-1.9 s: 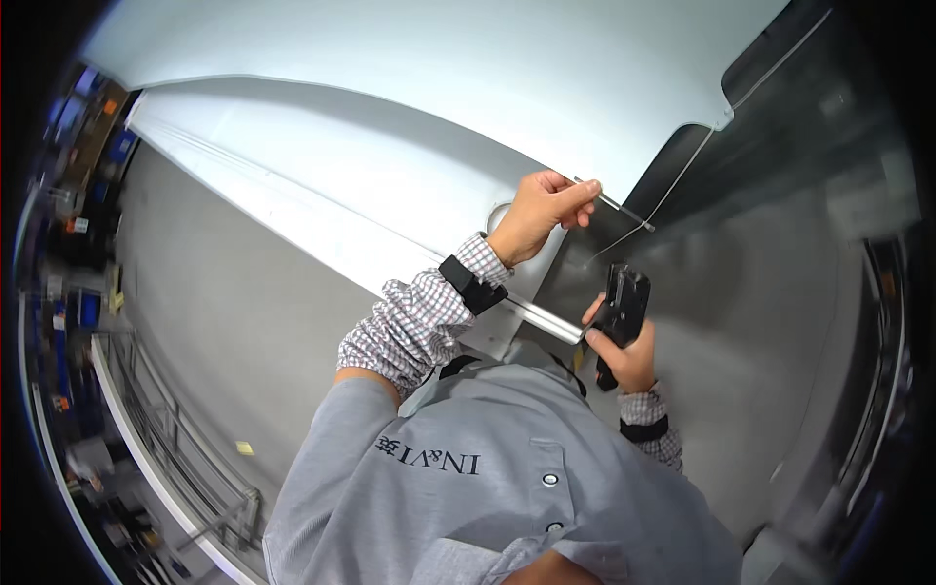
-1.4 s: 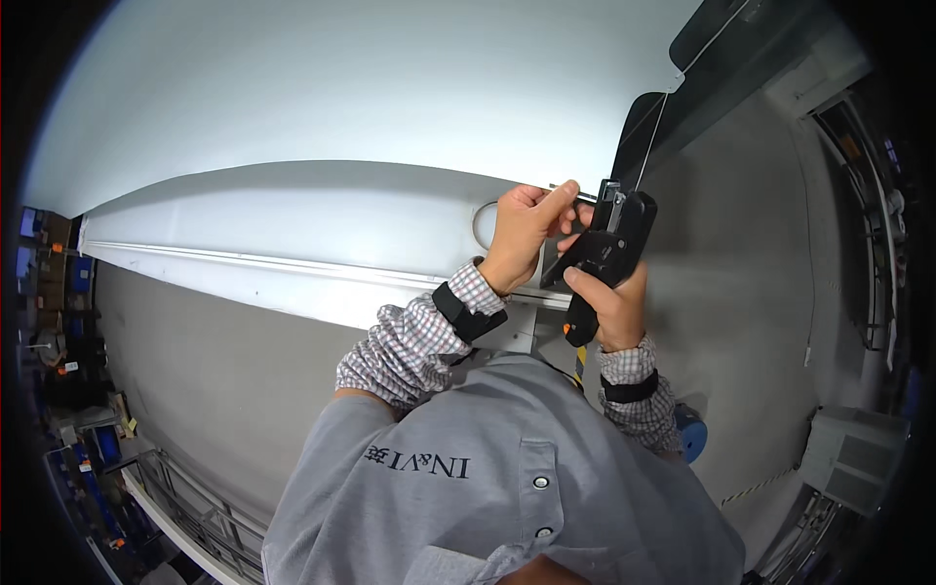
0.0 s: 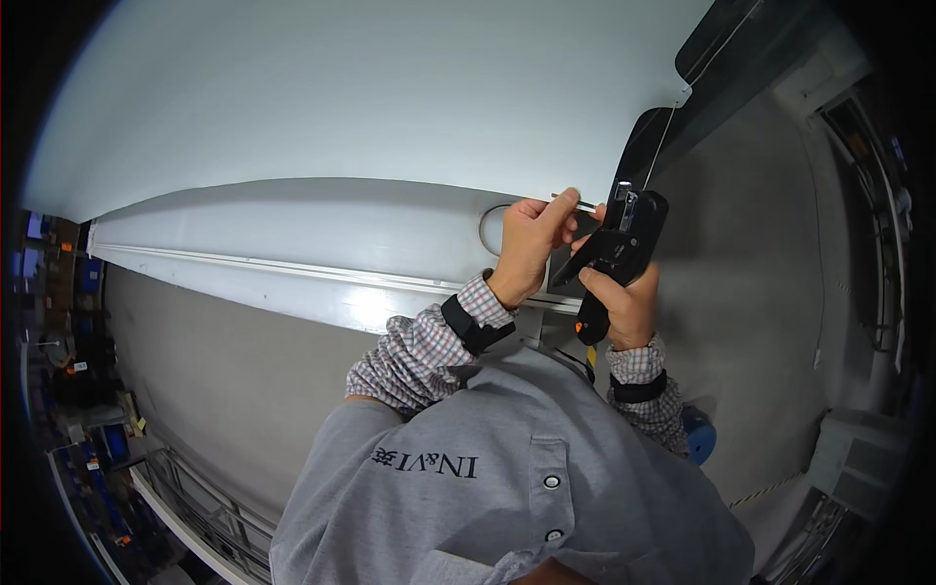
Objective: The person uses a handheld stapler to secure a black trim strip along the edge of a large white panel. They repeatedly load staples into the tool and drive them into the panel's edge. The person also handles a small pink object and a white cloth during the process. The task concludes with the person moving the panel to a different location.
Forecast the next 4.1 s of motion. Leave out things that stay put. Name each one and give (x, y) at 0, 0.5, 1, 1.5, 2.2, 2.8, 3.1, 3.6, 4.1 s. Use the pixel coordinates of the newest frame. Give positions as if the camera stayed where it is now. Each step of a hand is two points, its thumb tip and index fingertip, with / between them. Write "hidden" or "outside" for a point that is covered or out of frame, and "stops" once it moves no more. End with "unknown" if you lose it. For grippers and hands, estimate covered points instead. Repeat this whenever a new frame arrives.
left hand: (572, 197)/(571, 216) (574, 205)/(577, 214) (571, 198)/(569, 216) (574, 210)/(573, 213) (577, 207)/(578, 209) (572, 181)/(569, 197) (596, 168)/(592, 186) (615, 184)/(613, 193) (622, 199)/(622, 201)
right hand: (588, 270)/(596, 220) (591, 271)/(599, 222) (592, 269)/(598, 217) (596, 268)/(599, 217) (599, 264)/(602, 214) (588, 269)/(594, 230) (580, 260)/(599, 234) (592, 258)/(608, 222) (600, 256)/(622, 220)

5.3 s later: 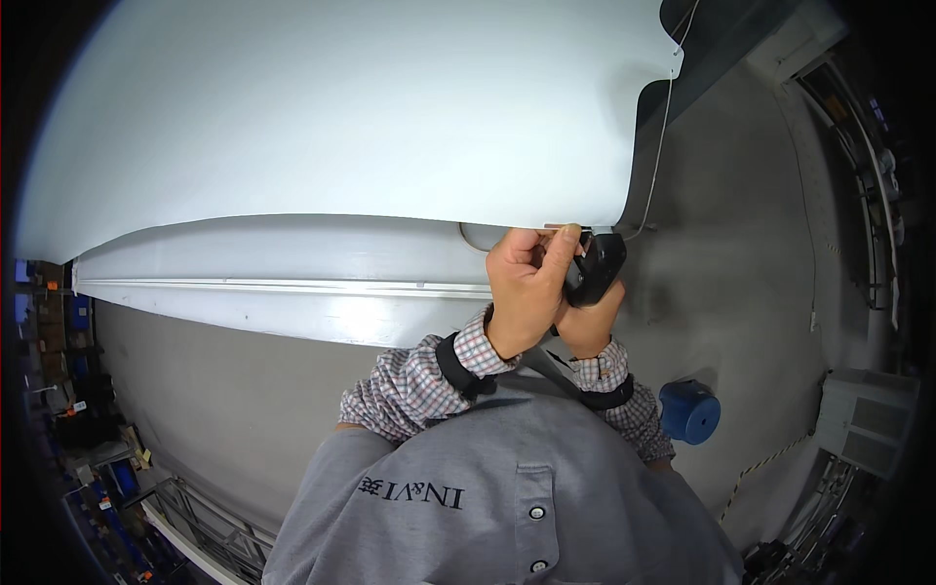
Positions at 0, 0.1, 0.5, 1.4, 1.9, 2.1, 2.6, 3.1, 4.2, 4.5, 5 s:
black handheld stapler: (594, 272) (594, 273) (598, 270) (588, 255) (593, 259) (591, 263) (565, 259) (565, 258) (575, 259) (574, 257) (563, 292)
left hand: (571, 233)/(572, 227) (571, 234)/(572, 227) (575, 234)/(575, 232) (544, 196)/(547, 202) (521, 207)/(523, 217) (524, 205)/(525, 215) (533, 189)/(532, 201) (541, 198)/(544, 207) (550, 213)/(551, 221) (551, 213)/(554, 212) (513, 179)/(516, 177)
right hand: (553, 277)/(571, 243) (549, 274)/(571, 243) (548, 268)/(571, 246) (546, 266)/(562, 215) (550, 270)/(567, 218) (552, 276)/(562, 222) (538, 277)/(547, 248) (533, 273)/(544, 228) (533, 271)/(549, 236) (531, 265)/(547, 246) (543, 304)/(535, 267)

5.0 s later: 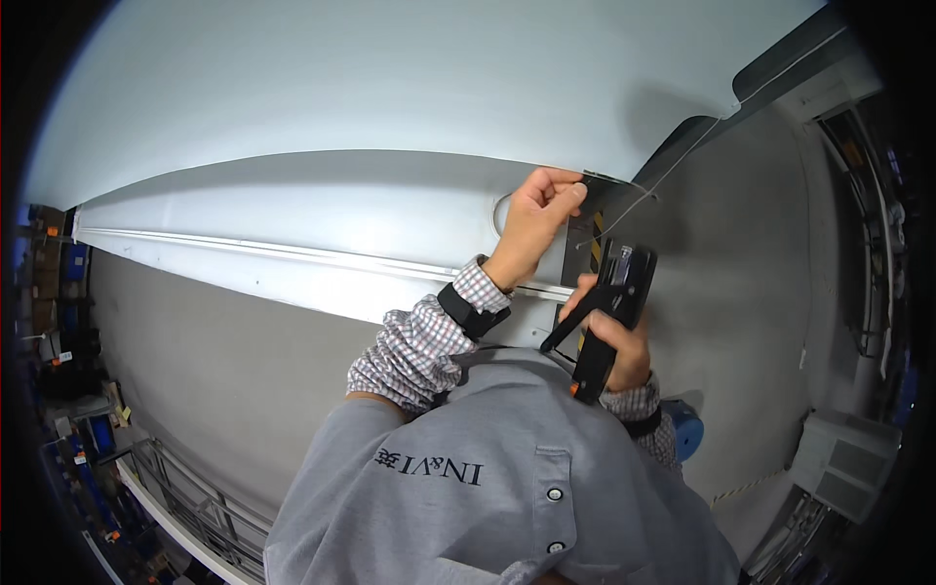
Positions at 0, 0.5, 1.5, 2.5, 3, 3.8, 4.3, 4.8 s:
black handheld stapler: (613, 312) (581, 313) (628, 277) (513, 242) (514, 243) (373, 211) (386, 218) (389, 222)
left hand: (579, 186)/(579, 182) (494, 161)/(493, 174) (632, 218)/(631, 227) (494, 174)/(499, 182) (497, 179)/(500, 190) (338, 152)/(350, 160) (350, 159)/(357, 178) (351, 164)/(359, 178)
right hand: (592, 321)/(586, 281) (555, 354)/(552, 309) (597, 297)/(603, 287) (478, 261)/(491, 247) (481, 259)/(492, 250) (345, 235)/(360, 216) (360, 242)/(369, 225) (363, 247)/(372, 227)

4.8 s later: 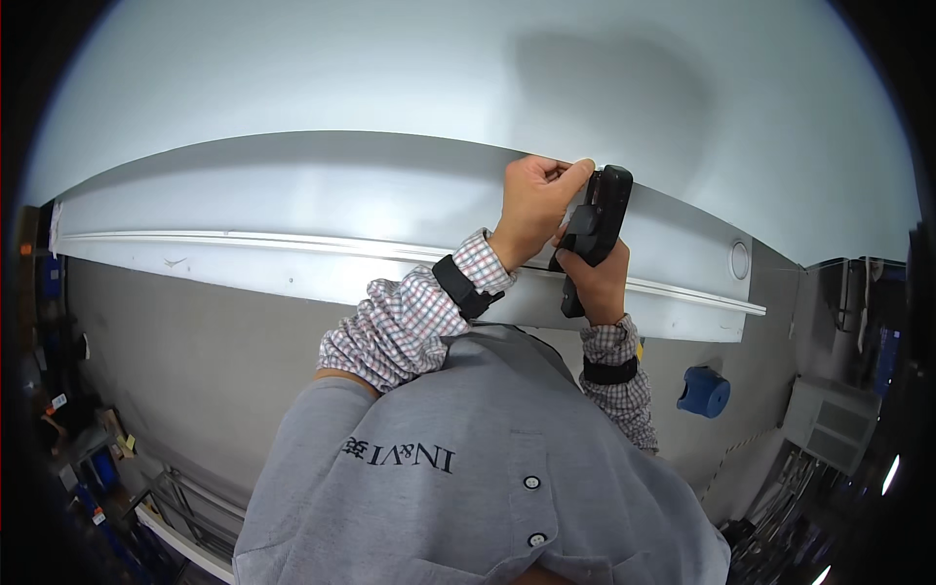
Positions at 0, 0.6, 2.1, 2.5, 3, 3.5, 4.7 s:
black handheld stapler: (595, 230) (586, 229) (575, 208) (555, 204) (556, 201) (557, 206) (550, 194)
left hand: (590, 169)/(589, 184) (509, 138)/(511, 143) (532, 133)/(535, 142) (485, 105)/(486, 112) (541, 129)/(541, 142) (542, 131)/(541, 146) (510, 91)/(511, 104)
right hand: (562, 252)/(569, 231) (544, 250)/(558, 228) (531, 226)/(542, 210) (514, 230)/(531, 200) (516, 225)/(528, 206) (516, 227)/(528, 214) (509, 215)/(528, 191)

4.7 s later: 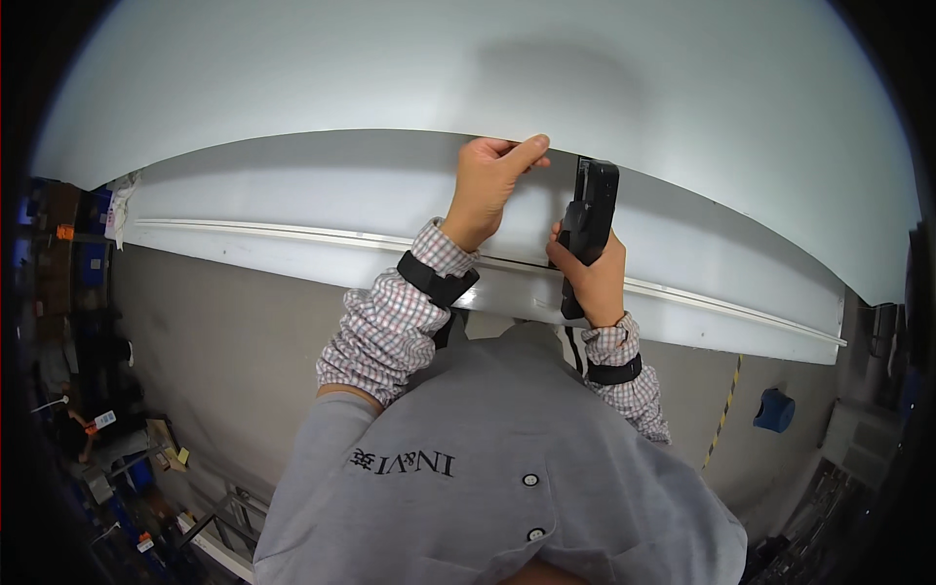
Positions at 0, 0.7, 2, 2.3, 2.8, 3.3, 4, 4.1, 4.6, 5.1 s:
black handheld stapler: (586, 227) (609, 234) (594, 215) (589, 215) (569, 217) (565, 202) (574, 203) (572, 200) (551, 200) (579, 194)
left hand: (543, 141)/(546, 151) (607, 176)/(607, 184) (582, 152)/(582, 158) (575, 154)/(576, 159) (482, 120)/(489, 131) (545, 124)/(546, 133) (547, 133)/(547, 141) (547, 133)/(547, 141) (438, 91)/(444, 106) (564, 107)/(566, 118)
right hand: (552, 248)/(568, 226) (577, 248)/(589, 250) (553, 234)/(566, 220) (550, 234)/(561, 225) (532, 238)/(548, 221) (524, 223)/(540, 203) (526, 227)/(541, 209) (526, 226)/(537, 220) (514, 227)/(527, 208) (537, 209)/(556, 195)

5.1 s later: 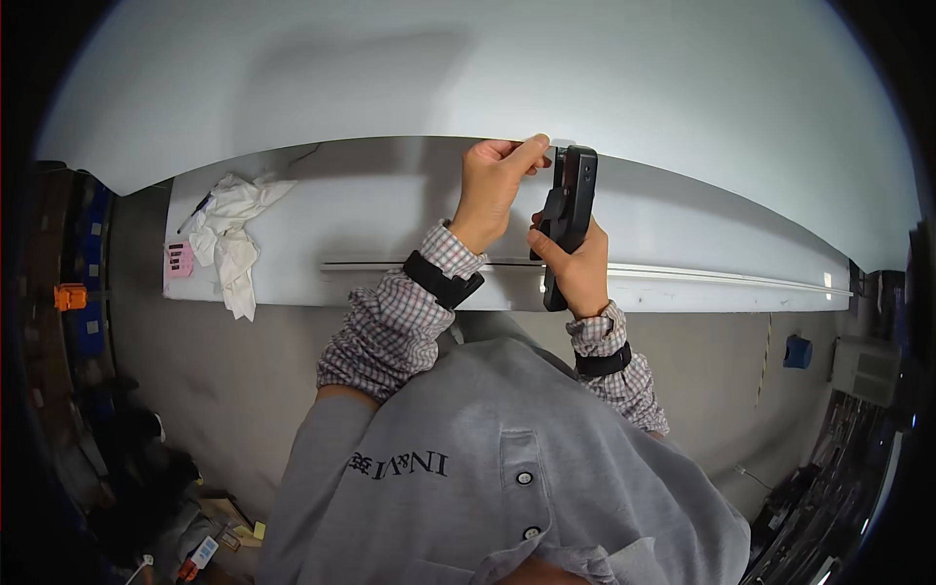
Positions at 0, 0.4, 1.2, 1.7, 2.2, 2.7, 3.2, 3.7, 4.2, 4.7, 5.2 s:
black handheld stapler: (566, 215) (560, 216) (548, 215) (495, 186) (488, 174) (481, 171) (316, 151) (249, 141) (271, 130) (255, 144) (195, 123)
left hand: (542, 143)/(545, 151) (541, 158)/(548, 161) (510, 153)/(514, 160) (400, 87)/(404, 102) (447, 83)/(457, 95) (431, 87)/(445, 97) (195, 76)/(209, 85) (188, 54)/(209, 57) (201, 51)/(224, 54) (163, 76)/(188, 77) (139, 64)/(155, 68)
right hand: (532, 235)/(546, 219) (527, 240)/(539, 224) (512, 238)/(525, 226) (455, 220)/(477, 198) (444, 206)/(462, 193) (435, 202)/(457, 193) (274, 211)/(309, 175) (217, 204)/(245, 174) (239, 202)/(258, 172) (216, 212)/(259, 169) (162, 191)/(199, 154)

